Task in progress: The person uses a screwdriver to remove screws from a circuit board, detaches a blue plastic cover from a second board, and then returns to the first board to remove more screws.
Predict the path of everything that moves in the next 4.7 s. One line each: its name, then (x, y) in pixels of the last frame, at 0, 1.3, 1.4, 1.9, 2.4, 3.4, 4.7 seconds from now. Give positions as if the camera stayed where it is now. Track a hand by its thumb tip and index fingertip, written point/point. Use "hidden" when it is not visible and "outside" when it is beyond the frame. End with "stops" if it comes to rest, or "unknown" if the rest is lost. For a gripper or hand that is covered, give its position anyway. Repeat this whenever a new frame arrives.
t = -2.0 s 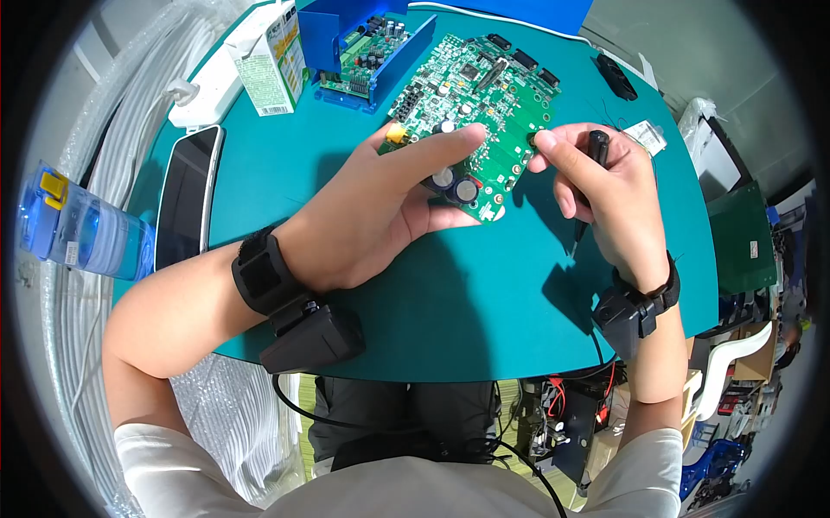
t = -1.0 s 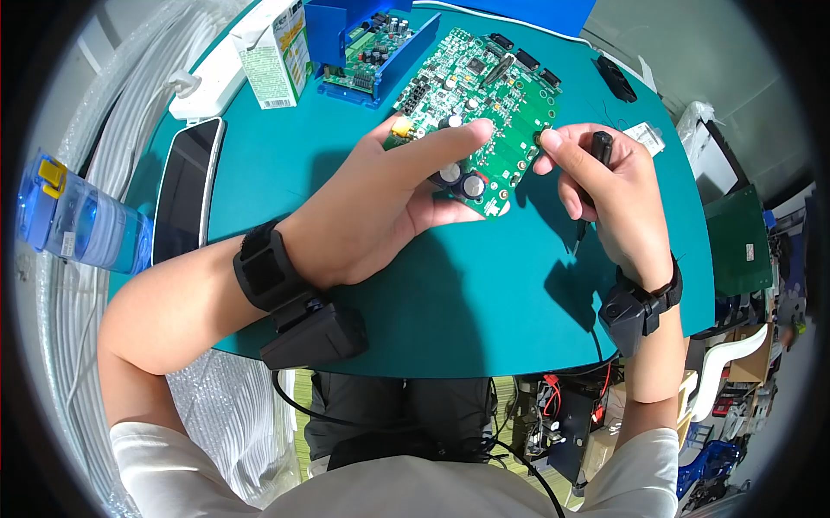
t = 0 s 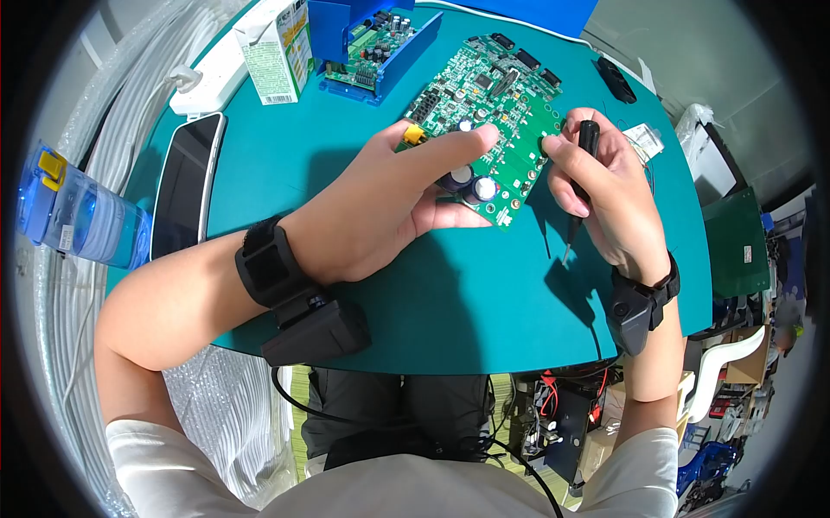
green circuit board with large capacitors: (481, 135) (479, 160) (480, 160) (482, 161) (483, 167) (472, 165) (472, 191)
black screwdriver: (582, 176) (610, 135) (610, 135) (610, 136) (611, 138) (588, 144) (573, 131)
left hand: (478, 129)/(494, 144) (470, 136)/(479, 164) (470, 135)/(479, 163) (476, 141)/(485, 167) (480, 144)/(486, 169) (491, 171)/(473, 157) (534, 185)/(537, 157)
right hand: (552, 137)/(567, 140) (657, 110)/(609, 104) (657, 110)/(610, 106) (652, 109)/(606, 102) (643, 115)/(621, 52) (621, 137)/(582, 88) (574, 126)/(563, 100)

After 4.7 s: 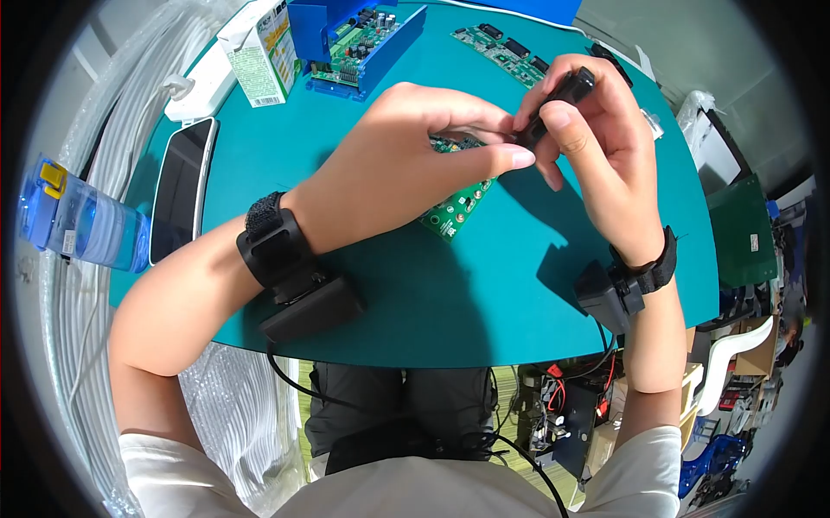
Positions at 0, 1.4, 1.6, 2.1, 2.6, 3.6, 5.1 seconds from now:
left hand: (514, 169)/(518, 141) (508, 138)/(504, 127) (513, 151)/(515, 130) (505, 153)/(508, 137) (499, 160)/(501, 143) (503, 142)/(511, 131) (509, 151)/(509, 137)
right hand: (550, 104)/(539, 79) (562, 104)/(550, 62) (565, 87)/(561, 44) (572, 99)/(541, 37) (588, 101)/(541, 40) (576, 87)/(527, 39) (563, 101)/(533, 54)

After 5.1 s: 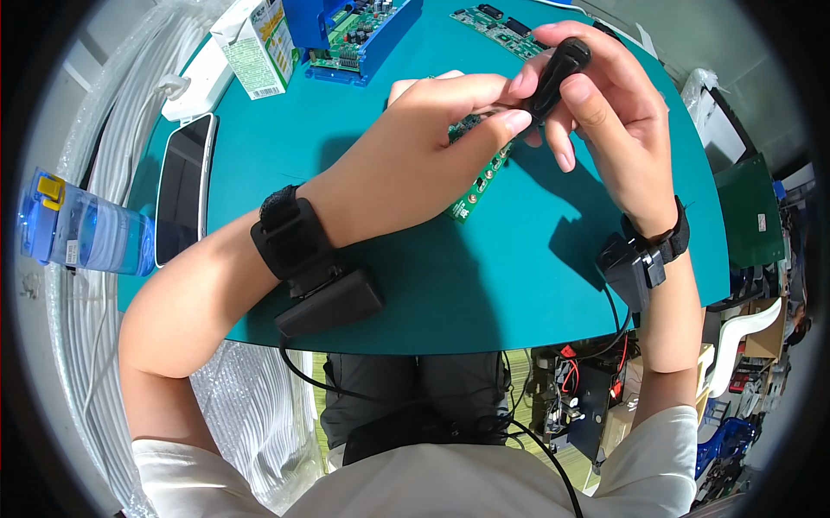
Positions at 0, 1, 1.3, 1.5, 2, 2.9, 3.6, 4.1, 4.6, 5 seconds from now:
green circuit board with large capacitors: (469, 155) (476, 163) (477, 165) (472, 155) (479, 171) (479, 145) (464, 147) (464, 140) (456, 144) (455, 147)
black screwdriver: (549, 88) (554, 89) (555, 89) (556, 92) (557, 92) (618, 39) (561, 111) (565, 128) (559, 127) (561, 136)
small metal screw: hidden hidden hidden hidden hidden (532, 118) (523, 131) (516, 140) hidden hidden
left hand: (519, 129)/(518, 115) (515, 132)/(506, 130) (516, 132)/(507, 129) (521, 135)/(510, 130) (519, 135)/(509, 139) (476, 132)/(505, 92) (446, 155)/(502, 121) (460, 162)/(496, 121) (460, 170)/(495, 127) (461, 172)/(496, 129)
right hand: (573, 76)/(539, 30) (563, 74)/(544, 66) (557, 73)/(548, 70) (557, 75)/(546, 69) (558, 74)/(545, 69) (635, 47)/(617, 45) (536, 119)/(543, 108) (521, 147)/(532, 133) (513, 155)/(521, 144) (518, 160)/(515, 143)

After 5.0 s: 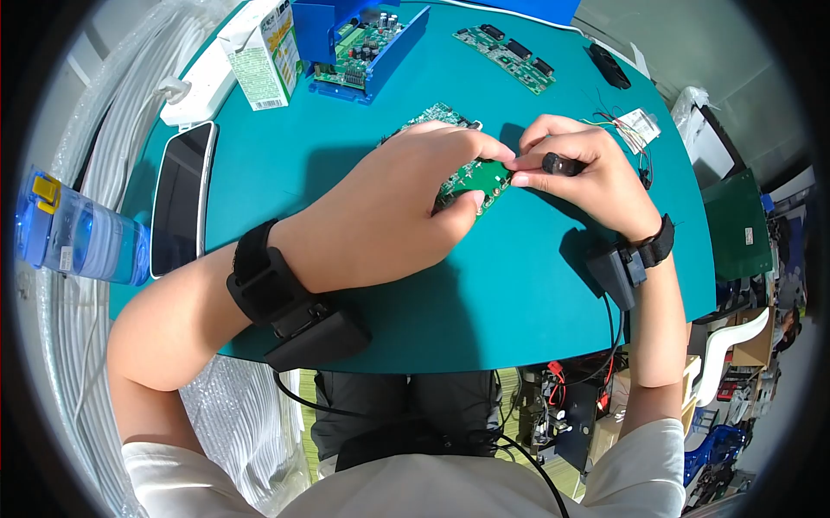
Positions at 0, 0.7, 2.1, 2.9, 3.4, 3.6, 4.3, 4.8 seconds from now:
black screwdriver: (560, 164) (566, 176) (588, 136) (582, 134) (578, 133) (579, 126) (575, 127) (623, 110)
left hand: (465, 198)/(501, 158) (464, 194)/(503, 163) (480, 196)/(522, 167) (475, 198)/(523, 167) (486, 195)/(527, 184) (493, 184)/(531, 173) (523, 1)/(499, 5) (691, 183)/(597, 130)
right hand: (519, 187)/(516, 170) (545, 185)/(521, 165) (595, 106)/(573, 128) (579, 112)/(565, 126) (532, 137)/(533, 131) (545, 126)/(537, 133) (555, 121)/(539, 133) (564, 142)/(551, 129)

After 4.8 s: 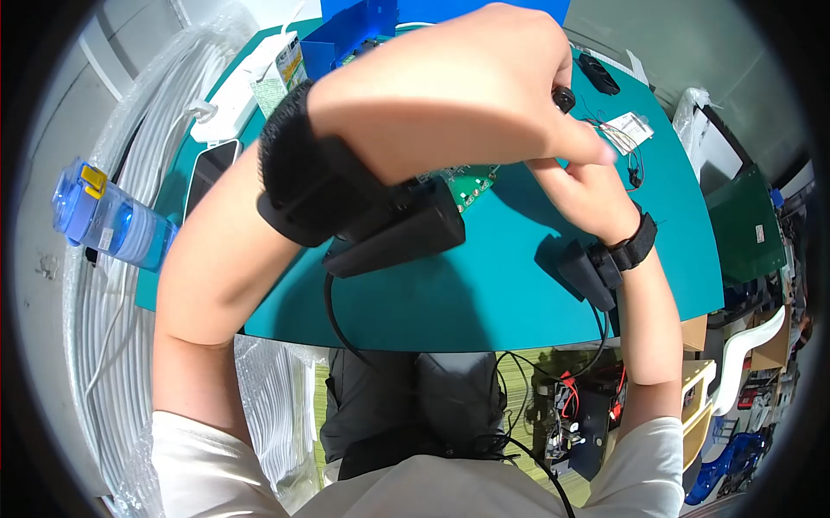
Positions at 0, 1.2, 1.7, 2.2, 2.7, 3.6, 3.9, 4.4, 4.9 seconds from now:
green circuit board with large capacitors: (464, 181) (464, 181) (449, 189) stops
black screwdriver: (560, 100) (513, 120) (528, 98) (518, 104) (521, 61) (529, 70) (537, 82) (541, 82) (545, 85)
left hand: (610, 141)/(526, 117) (550, 92)/(487, 110) (564, 106)/(509, 107) (563, 47)/(500, 75) (551, 63)/(484, 82) (557, 81)/(498, 101) (555, 94)/(501, 115) (573, 93)/(519, 109) (563, 97)/(512, 106)
right hand: (522, 138)/(514, 130) (497, 170)/(502, 169) (497, 174)/(501, 177) (498, 170)/(496, 173) (496, 171)/(496, 177) (496, 180)/(503, 170) (505, 160)/(504, 157) (502, 152)/(522, 167) (502, 155)/(522, 170)

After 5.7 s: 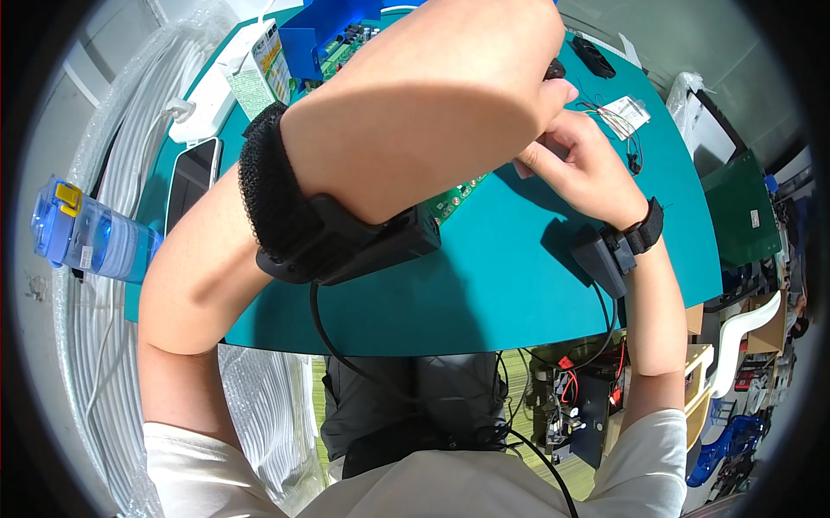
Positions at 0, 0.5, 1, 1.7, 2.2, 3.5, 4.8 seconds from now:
green circuit board with large capacitors: (451, 199) (451, 199) (451, 199) (451, 199) (451, 199) (422, 172) (458, 174)
black screwdriver: (554, 74) (557, 80) (561, 87) hidden hidden (514, 136) (503, 141)
left hand: (580, 86)/(511, 99) (582, 96)/(525, 103) (610, 129)/(541, 126) (543, 85)/(527, 53) (549, 95)/(513, 97) (517, 324)/(507, 247) (479, 211)/(438, 175)
right hand: (502, 147)/(518, 159) (514, 144)/(507, 119) (516, 137)/(501, 129) (519, 134)/(505, 126) (519, 134)/(496, 117) (492, 166)/(516, 165) (492, 163)/(507, 156)

